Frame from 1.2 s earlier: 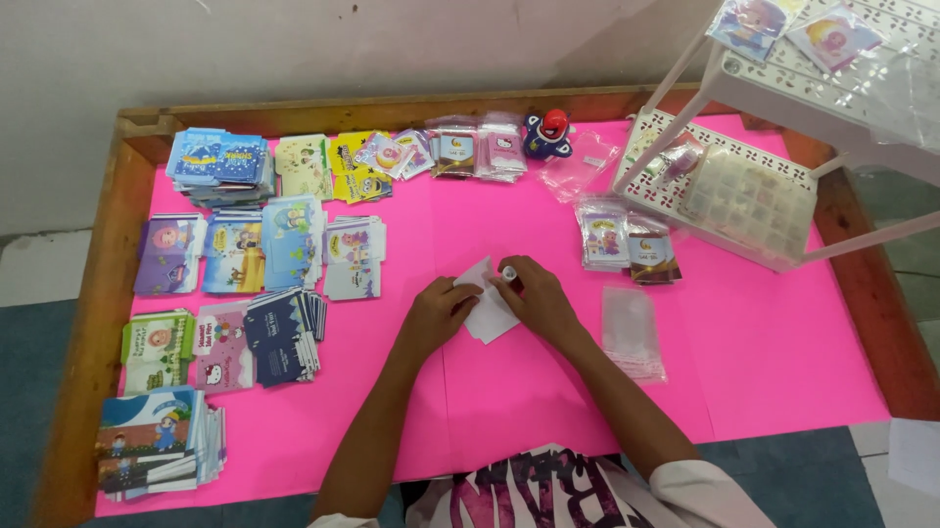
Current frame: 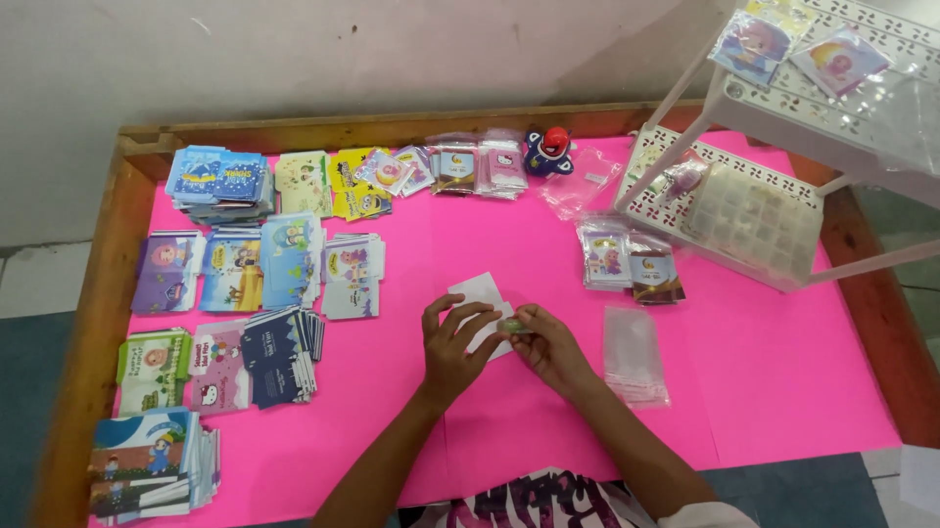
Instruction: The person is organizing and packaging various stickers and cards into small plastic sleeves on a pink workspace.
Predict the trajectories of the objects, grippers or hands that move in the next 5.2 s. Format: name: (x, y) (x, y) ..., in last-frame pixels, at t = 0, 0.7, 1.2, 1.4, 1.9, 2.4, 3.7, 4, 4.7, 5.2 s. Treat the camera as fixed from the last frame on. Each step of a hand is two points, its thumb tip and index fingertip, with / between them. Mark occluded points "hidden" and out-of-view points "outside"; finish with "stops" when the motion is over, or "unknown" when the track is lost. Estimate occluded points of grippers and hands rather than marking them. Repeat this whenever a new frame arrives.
small green glue stick: (513, 326) (515, 338) (520, 344) (516, 342) (551, 294) (520, 261) (506, 230) stops
left hand: (507, 332)/(498, 314) (512, 340)/(506, 321) (508, 342)/(510, 330) (503, 337)/(503, 321) (518, 356)/(510, 339) (508, 339)/(498, 337) (484, 344)/(477, 339) (480, 341)/(475, 337) (487, 334)/(481, 318) (484, 340)/(484, 308)
right hand: (522, 314)/(515, 315) (523, 320)/(514, 327) (518, 323)/(509, 336) (518, 321)/(509, 332) (556, 294)/(561, 283) (509, 269)/(520, 252) (504, 339)/(505, 333) (504, 339)/(509, 326) stops

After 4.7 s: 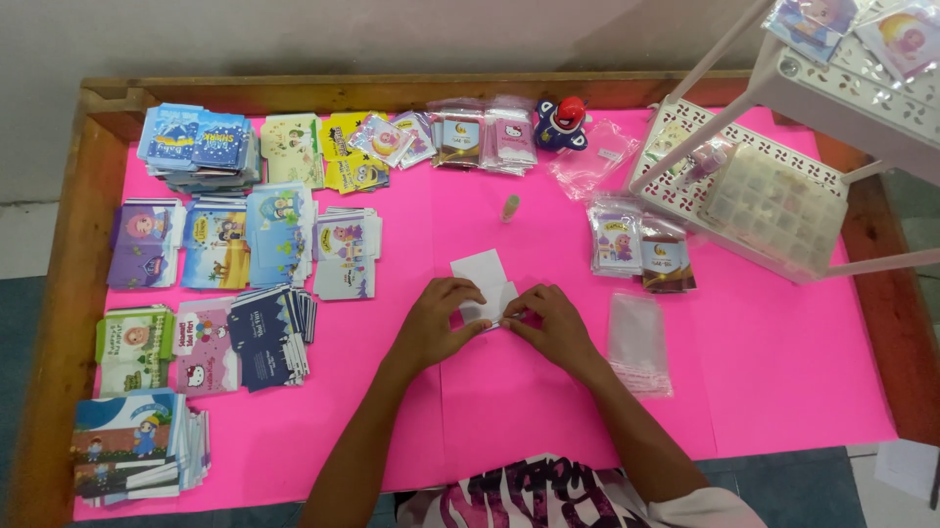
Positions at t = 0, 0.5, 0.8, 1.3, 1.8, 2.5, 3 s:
left hand: (488, 323)/(482, 306) (484, 328)/(485, 294) (499, 327)/(491, 288) (483, 333)/(487, 281) (472, 338)/(487, 285) stops
right hand: (506, 324)/(508, 315) (508, 322)/(510, 312) (509, 323)/(511, 310) (515, 326)/(515, 314) (527, 325)/(524, 314) (482, 339)/(496, 342) (488, 337)/(502, 345)

